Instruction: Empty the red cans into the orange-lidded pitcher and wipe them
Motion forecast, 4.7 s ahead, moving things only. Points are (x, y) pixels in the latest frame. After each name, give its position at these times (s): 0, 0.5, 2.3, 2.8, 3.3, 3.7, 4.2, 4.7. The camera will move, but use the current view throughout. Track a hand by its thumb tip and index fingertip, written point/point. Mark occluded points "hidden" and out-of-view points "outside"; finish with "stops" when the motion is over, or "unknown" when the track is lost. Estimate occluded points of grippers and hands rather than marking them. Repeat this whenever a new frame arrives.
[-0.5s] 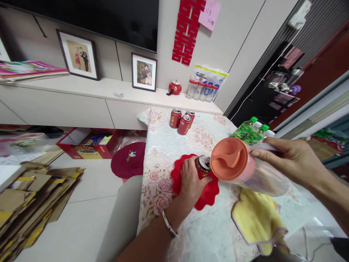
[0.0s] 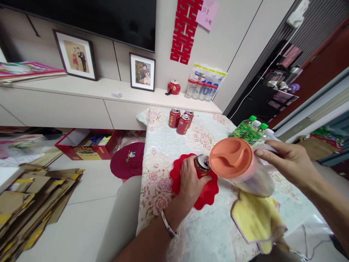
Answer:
clear pitcher with orange lid: hidden (253, 153) (250, 158) (247, 160) (243, 163) (243, 165) (244, 165) hidden

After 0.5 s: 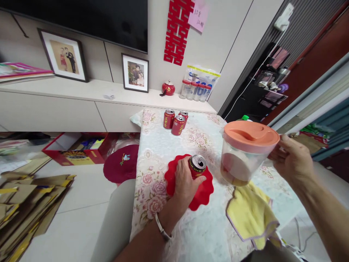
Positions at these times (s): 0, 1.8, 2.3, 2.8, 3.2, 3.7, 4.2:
clear pitcher with orange lid: (245, 151) (242, 156) (239, 159) (236, 162) (236, 164) (236, 164) hidden
right hand: (275, 136)/(281, 149) (266, 147)/(280, 161) unknown

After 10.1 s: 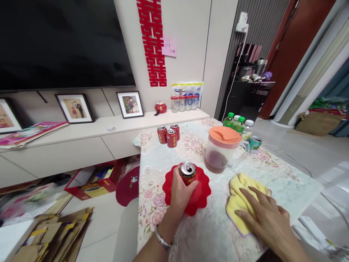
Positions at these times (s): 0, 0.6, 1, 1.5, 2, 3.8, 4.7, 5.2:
red drink can: (188, 174) (188, 174) (189, 175) (190, 175) (190, 175) (193, 184) (193, 181) (195, 178)
yellow cloth with purple trim: (245, 201) (251, 200) (251, 200) (251, 200) (251, 200) (203, 198) (209, 187) (210, 202)
left hand: (194, 180)/(184, 167) (195, 180)/(185, 167) (196, 180)/(186, 167) (196, 180)/(187, 168) (195, 182)/(187, 168) (201, 186)/(190, 173) (210, 191)/(189, 166) (207, 185)/(187, 163)
right hand: (242, 204)/(240, 191) (195, 163)/(188, 163) (191, 164)/(186, 167) (191, 164)/(188, 168) (192, 164)/(189, 169) (204, 199)/(208, 173) (215, 184)/(205, 174) (217, 178)/(197, 181)

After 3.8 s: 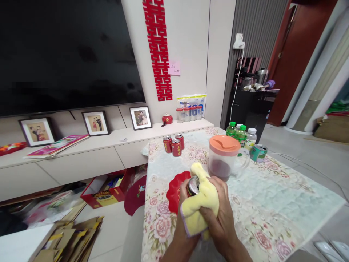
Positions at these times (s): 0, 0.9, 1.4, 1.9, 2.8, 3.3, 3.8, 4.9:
red drink can: (193, 189) (192, 186) (195, 184) (195, 184) (177, 173) (191, 178) (192, 184) (194, 198)
yellow cloth with purple trim: (201, 202) (209, 193) (207, 205) (218, 195) (232, 181) (204, 193) (215, 190) (212, 198)
left hand: (200, 192)/(191, 179) (208, 195)/(189, 172) (205, 190)/(188, 170) (203, 192)/(189, 173) (188, 175)/(171, 162) (195, 176)/(191, 170) unknown
right hand: (201, 203)/(205, 179) (212, 189)/(205, 181) (214, 183)/(196, 186) unknown

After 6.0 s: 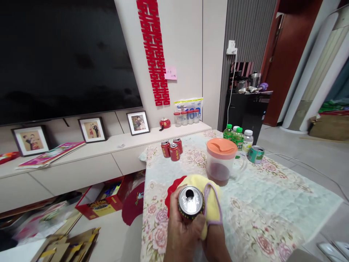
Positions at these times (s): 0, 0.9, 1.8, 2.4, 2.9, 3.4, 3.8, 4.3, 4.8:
red drink can: (191, 206) (192, 203) (188, 194) (201, 211) (197, 208) (183, 199) (179, 193) (187, 197) (199, 215)
yellow cloth with purple trim: (203, 205) (209, 198) (203, 191) (199, 187) (207, 193) (204, 196) (195, 205) (200, 209) (209, 196)
left hand: (201, 208)/(184, 186) (204, 208)/(185, 188) (195, 200)/(182, 180) (211, 229)/(192, 193) (208, 223)/(192, 194) (195, 205)/(180, 184) (186, 198)/(178, 182) (186, 201)/(183, 189) (204, 227)/(194, 198)

